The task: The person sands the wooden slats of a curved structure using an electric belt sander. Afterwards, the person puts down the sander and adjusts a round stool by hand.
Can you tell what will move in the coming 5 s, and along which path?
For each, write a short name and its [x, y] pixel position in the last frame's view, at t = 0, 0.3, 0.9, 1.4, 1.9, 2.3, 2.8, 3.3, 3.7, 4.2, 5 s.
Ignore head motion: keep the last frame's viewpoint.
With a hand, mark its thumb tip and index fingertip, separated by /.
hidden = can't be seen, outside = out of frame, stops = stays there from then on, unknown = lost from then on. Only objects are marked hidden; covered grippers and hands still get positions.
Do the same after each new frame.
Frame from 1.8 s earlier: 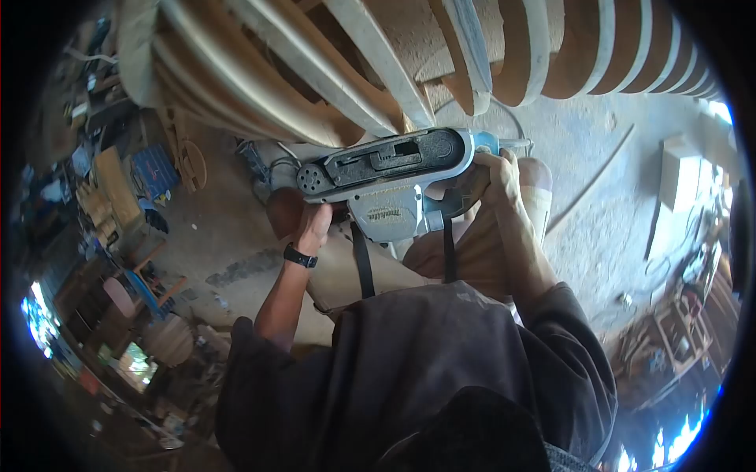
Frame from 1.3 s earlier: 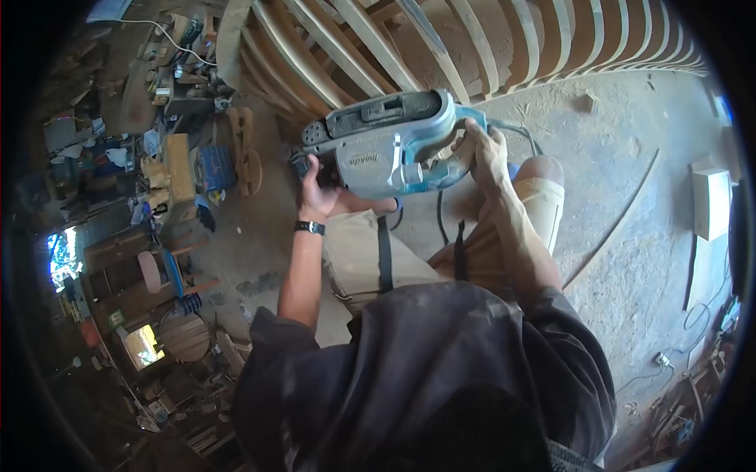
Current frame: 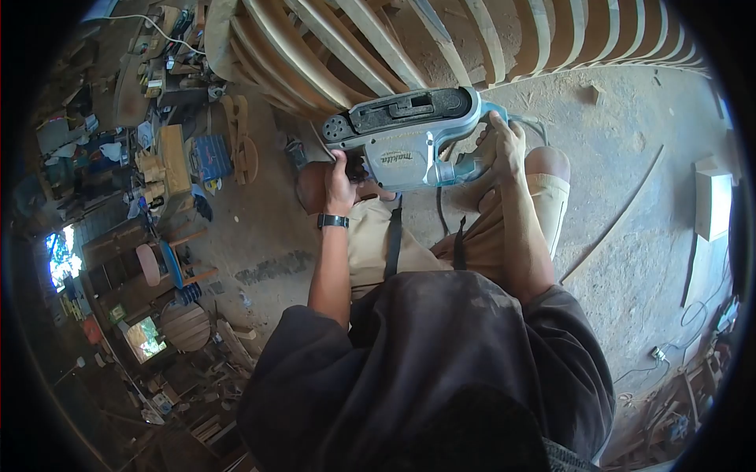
left hand: [334, 151]/[360, 158] [338, 149]/[359, 162] [334, 152]/[357, 161] [340, 160]/[352, 164] [329, 157]/[347, 148] [340, 161]/[352, 153] [349, 158]/[359, 151] [348, 156]/[361, 151] [344, 155]/[355, 149] unknown
right hand: [492, 115]/[489, 122] [485, 118]/[483, 124] [485, 116]/[481, 122] [477, 113]/[473, 120] [481, 121]/[485, 122] [476, 118]/[482, 119] [474, 117]/[476, 119] [476, 122]/[477, 125] [482, 135]/[487, 137] [468, 137]/[471, 132] [476, 125]/[469, 130]

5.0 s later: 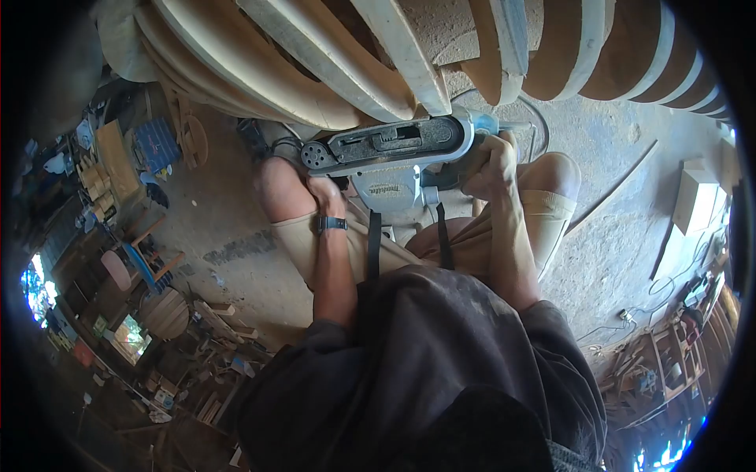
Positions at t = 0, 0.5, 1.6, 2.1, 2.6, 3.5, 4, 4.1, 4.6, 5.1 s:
Makita electric belt sander: [393, 159] [390, 161] [373, 173] [387, 167] [392, 166] [397, 164] [395, 165] [393, 166] [391, 173] [389, 172]
left hand: [314, 159]/[326, 151] [305, 164]/[319, 154] [280, 183]/[303, 172] [300, 171]/[323, 158] [290, 161]/[310, 147] [302, 163]/[319, 151] [304, 160]/[316, 148] [305, 159]/[317, 148] [288, 183]/[297, 168] [288, 180]/[298, 166]
right hand: [491, 144]/[482, 149] [469, 165]/[482, 148] [476, 135]/[466, 138] [489, 127]/[481, 132] [495, 122]/[485, 126] [513, 114]/[496, 114] [502, 113]/[486, 115] [499, 112]/[482, 116] [499, 139]/[486, 134] [494, 141]/[482, 142]

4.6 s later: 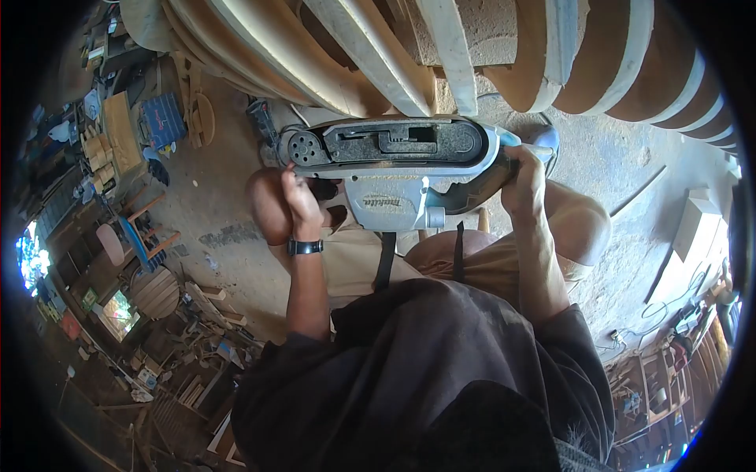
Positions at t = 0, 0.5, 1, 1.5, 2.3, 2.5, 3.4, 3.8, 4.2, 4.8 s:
Makita electric belt sander: [396, 170] [394, 169] [399, 164] [394, 169] [391, 168] [384, 166] [409, 158] stops
left hand: [288, 171]/[299, 156] [288, 168]/[300, 154] [307, 154]/[318, 147] [287, 155]/[301, 146] [285, 156]/[305, 145] [291, 150]/[311, 140] [327, 144]/[340, 138] [313, 147]/[333, 134] [319, 144]/[338, 132] [323, 147]/[335, 139]
right hand: [513, 147]/[500, 140] [508, 148]/[494, 148] [500, 140]/[490, 137] [505, 152]/[495, 158] [505, 152]/[500, 155] [493, 145]/[490, 148] [514, 122]/[502, 121] [522, 138]/[512, 134] stops

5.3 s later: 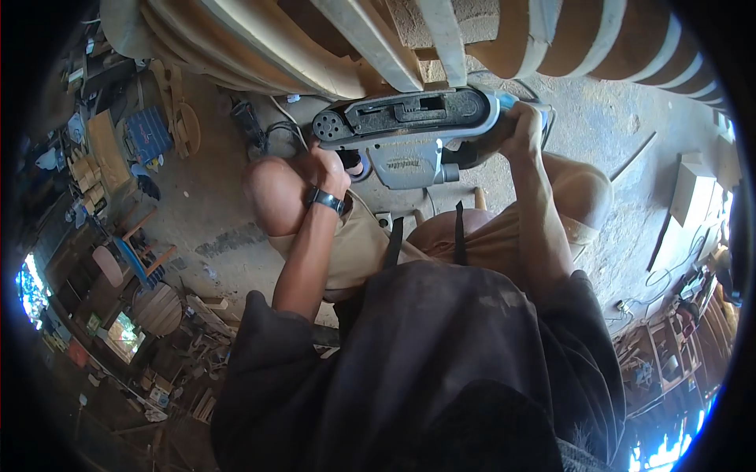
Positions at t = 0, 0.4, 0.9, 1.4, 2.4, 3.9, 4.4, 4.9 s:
Makita electric belt sander: [409, 136] [407, 128] [403, 127] [402, 130] [411, 162] [432, 173] [436, 151] [425, 155]
left hand: [318, 134]/[331, 125] [321, 131]/[335, 119] [323, 127]/[333, 119] [318, 130]/[328, 119] [328, 163]/[349, 155] [402, 185]/[401, 162] [401, 143]/[405, 128] [389, 170]/[397, 153]
right hand: [509, 109]/[507, 105] [500, 108]/[501, 110] [490, 102]/[491, 104] [493, 104]/[493, 106] [509, 153]/[503, 149] [498, 169]/[496, 167] [499, 161]/[495, 162] [495, 154]/[493, 154]

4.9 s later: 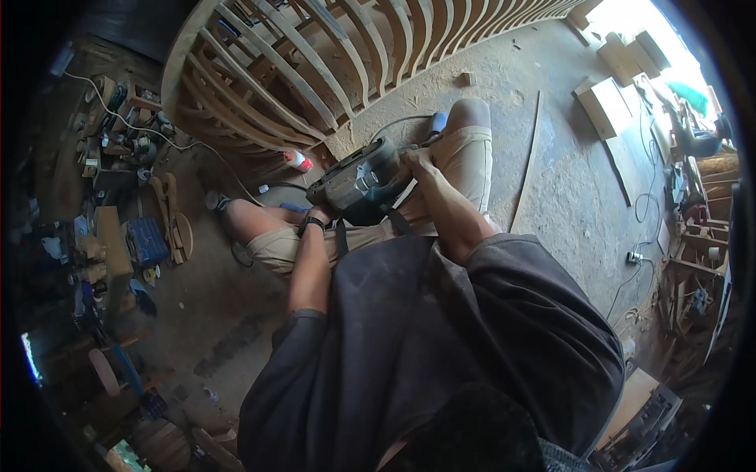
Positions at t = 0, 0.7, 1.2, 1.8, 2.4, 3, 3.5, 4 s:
Makita electric belt sander: [360, 183] [361, 183] [362, 185] [366, 183] [364, 170] [358, 58] [318, 17] [305, 2]
left hand: [338, 203]/[341, 193] [343, 202]/[345, 190] [339, 207]/[341, 194] [329, 212]/[325, 207] [331, 203]/[329, 202] [303, 110]/[306, 124] [259, 64]/[264, 76] [250, 49]/[261, 57]
right hand: [409, 160]/[408, 162] [407, 162]/[406, 164] [409, 162]/[407, 164] [409, 164]/[408, 163] [410, 140]/[410, 142] [432, 20]/[433, 20] outside outside

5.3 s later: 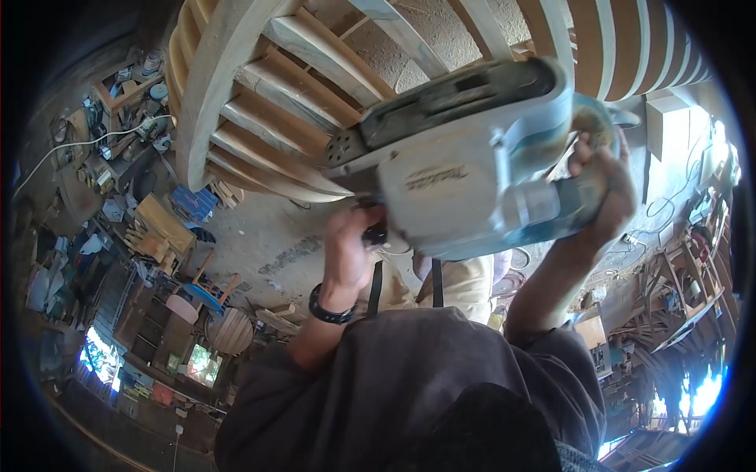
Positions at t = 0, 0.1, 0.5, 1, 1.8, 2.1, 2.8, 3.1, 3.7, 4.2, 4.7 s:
Makita electric belt sander: [463, 159] [484, 147] [401, 200] [498, 154] [405, 182] [365, 133] [412, 186] [434, 147] [431, 168] [481, 250] [523, 265]
left hand: [363, 210]/[382, 212] [390, 206]/[397, 217] [330, 231]/[345, 222] [417, 209]/[422, 219] [323, 220]/[339, 220] [249, 177]/[287, 182] [342, 233]/[348, 235] [300, 210]/[323, 212] [315, 215]/[332, 224] [383, 262]/[391, 274] [440, 258]/[441, 272]
right hand: [605, 152]/[602, 123] [625, 142]/[620, 112] [493, 187]/[511, 155] [625, 141]/[626, 119] [544, 159]/[552, 136] [594, 69]/[570, 38] [534, 171]/[546, 152] [563, 143]/[572, 120] [527, 199]/[525, 169] [544, 269]/[545, 262] [563, 309]/[557, 295]

